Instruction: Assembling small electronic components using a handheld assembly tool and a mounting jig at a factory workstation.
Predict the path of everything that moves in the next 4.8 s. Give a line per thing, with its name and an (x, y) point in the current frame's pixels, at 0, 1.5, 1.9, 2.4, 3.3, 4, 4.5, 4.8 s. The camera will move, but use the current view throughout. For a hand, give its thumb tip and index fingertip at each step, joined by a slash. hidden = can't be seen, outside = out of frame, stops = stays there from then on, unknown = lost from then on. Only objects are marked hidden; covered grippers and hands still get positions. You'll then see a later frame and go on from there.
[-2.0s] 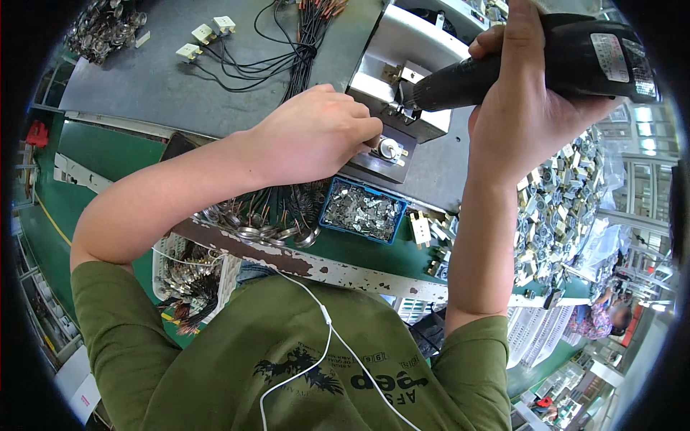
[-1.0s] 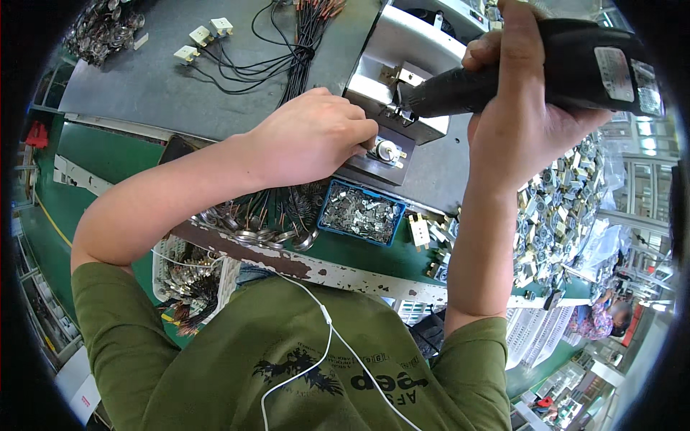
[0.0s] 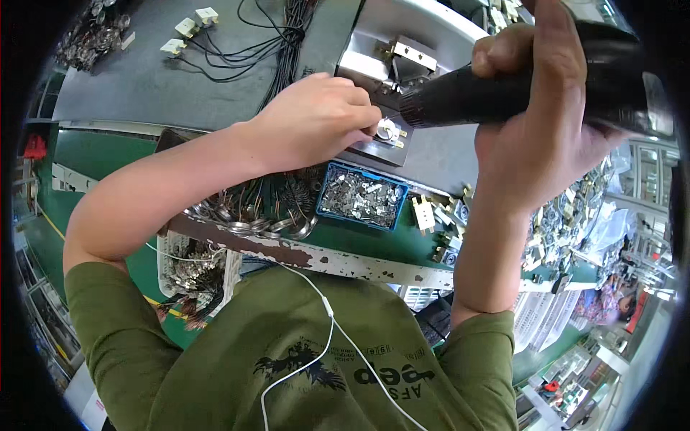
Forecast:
black electric screwdriver: (534, 86) (483, 74) (479, 67) (531, 78) (531, 54) stops
thermostat switch with metal disc and black lead: (388, 131) (398, 128) (397, 130) (371, 143) (206, 19) stops
thermostat switch body with brass terminals: hidden hidden hidden hidden (474, 144) (389, 131) (379, 129) (385, 132)
left hand: (361, 141)/(363, 132) (369, 137)/(371, 109) (367, 140)/(369, 121) (351, 150)/(378, 134) (304, 93)/(308, 84) (316, 112)/(323, 94) (316, 113)/(325, 99) (333, 100)/(345, 87)
right hand: (495, 3)/(511, 7) (449, 21)/(455, 12) (409, 21)/(417, 12) (530, 50)/(631, 86) (492, 153)/(487, 130) (404, 145)/(409, 115) (390, 149)/(386, 118) (365, 115)/(358, 89)

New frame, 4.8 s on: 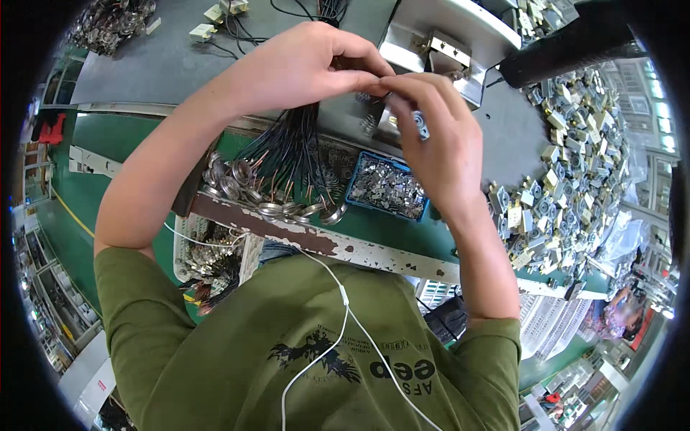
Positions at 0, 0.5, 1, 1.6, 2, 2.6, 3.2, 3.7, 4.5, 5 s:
metal disc with black capillary lead: hidden hidden hidden hidden (333, 238) (379, 218) (420, 200) (463, 169) (433, 150) (466, 147)
small coil springs: (377, 97) (381, 79) hidden hidden hidden hidden hidden hidden hidden hidden
left hand: (372, 88)/(382, 78) (365, 79)/(378, 66) (299, 147)/(312, 144) (264, 152)/(270, 155) (259, 147)/(264, 147) (382, 106)/(390, 90) (411, 124)/(411, 114) (390, 148)/(401, 137) (399, 127)/(380, 115) (408, 158)/(396, 145)
right hand: (401, 105)/(396, 79) (387, 92)/(392, 72) (364, 122)/(373, 107) (292, 131)/(297, 141) (325, 117)/(319, 125) (412, 183)/(406, 141) (399, 196)/(402, 156) (437, 179)/(448, 157) (446, 150)/(429, 117) (481, 156)/(468, 128)

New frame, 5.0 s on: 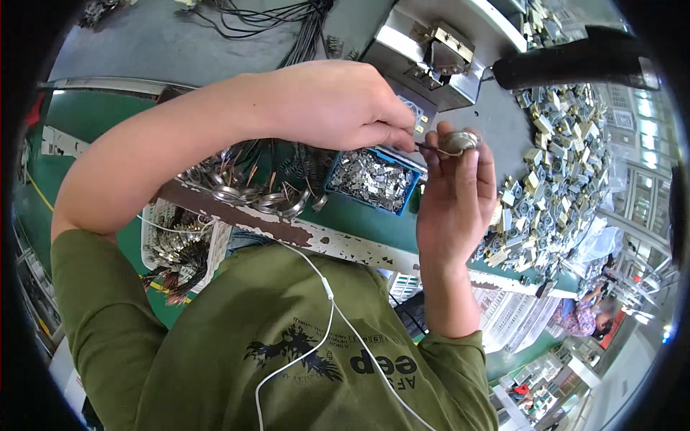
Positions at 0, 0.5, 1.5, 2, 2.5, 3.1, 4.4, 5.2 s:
black electric screwdriver: (574, 62) (574, 62) (574, 62) (574, 62) (590, 118) (584, 74) (566, 109) (545, 100)
metal disc with black capillary lead: (457, 142) (425, 144) (382, 169) (405, 110) stops
left hand: (395, 149)/(382, 134) (378, 138)/(371, 122) (357, 164)/(358, 141) (389, 119)/(399, 97) stops
right hand: (471, 152)/(460, 123) (426, 152)/(420, 126) (418, 156)/(428, 116) (591, 138)/(630, 128) unknown

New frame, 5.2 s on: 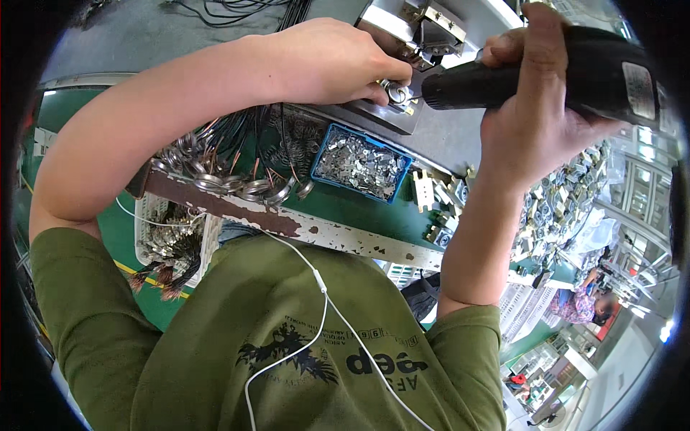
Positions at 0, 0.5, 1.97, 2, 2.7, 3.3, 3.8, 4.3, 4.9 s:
black electric screwdriver: (544, 78) (530, 66) (583, 60) (582, 60) (572, 66) (555, 63) (527, 34) (543, 43) (552, 48)
left hand: (378, 100)/(387, 81) (378, 98)/(376, 81) (361, 166)/(376, 158) (360, 166)/(375, 158) (372, 92)/(370, 83) (361, 101)/(366, 90) stops
right hand: (529, 12)/(543, 18) (552, 49)/(569, 43) unknown

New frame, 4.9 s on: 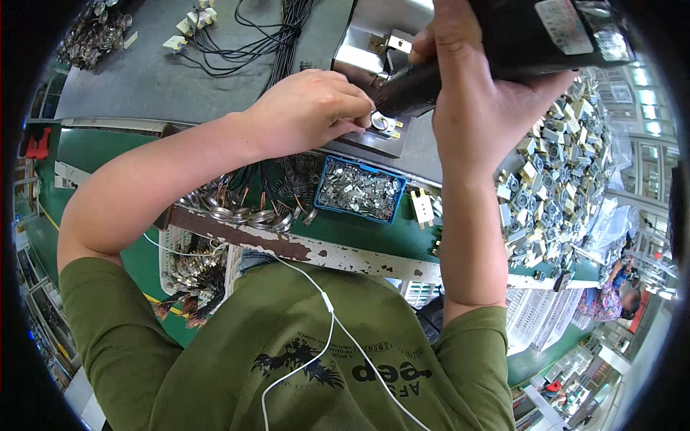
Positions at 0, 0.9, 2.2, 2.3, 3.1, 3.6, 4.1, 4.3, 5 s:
black electric screwdriver: (501, 50) (507, 59) (496, 49) (495, 45) (440, 24) (472, 43) (516, 87) (543, 81) (541, 26)
thermostat switch body with brass terminals: (384, 126) (384, 125) (386, 127) (386, 126) (390, 123) (390, 126) (386, 126) (389, 144) hidden
metal disc with black capillary lead: (379, 122) (379, 122) (381, 124) (380, 123) (388, 120) (387, 123) (386, 122) (388, 142) hidden
left hand: (352, 129)/(359, 122) (352, 130)/(358, 119) (354, 132)/(358, 123) (353, 131)/(356, 122) (362, 129)/(359, 110) (363, 133)/(365, 110) (363, 137)/(362, 112) (362, 148)/(382, 131) outside
right hand: (449, 12)/(519, 6) (436, 15)/(501, 11) (411, 0)/outside outside outside (387, 6)/outside (483, 9)/outside (531, 26)/(559, 28) (519, 143)/(533, 134)

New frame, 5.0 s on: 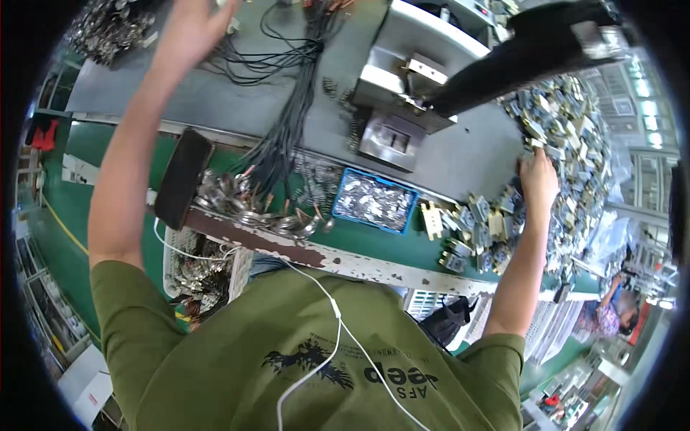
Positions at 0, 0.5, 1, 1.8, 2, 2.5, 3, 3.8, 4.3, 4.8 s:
thermostat switch body with brass terminals: hidden (498, 163) (442, 159) (383, 133) hidden hidden hidden hidden hidden hidden
tangled small coil springs: (347, 99) (347, 99) (338, 108) (342, 109) (347, 112) (352, 108) (354, 108) (356, 105) (360, 112) (360, 120)
left hand: outside (326, 97)/(328, 79) (330, 114)/(335, 95) (339, 124)/(348, 103) (342, 128)/(351, 107) (343, 119)/(360, 103) (345, 114)/(353, 96) (347, 111)/(350, 96) (344, 118)/(351, 102) (347, 118)/(352, 99)
right hand: (520, 157)/(534, 149) (498, 168)/(509, 138) (439, 170)/(446, 119) (389, 142)/(388, 118) (360, 122)/(361, 101) (365, 118)/(358, 104) (369, 113)/(356, 101) (361, 115)/(359, 110) (360, 123)/(360, 116) (381, 118)/(382, 108)

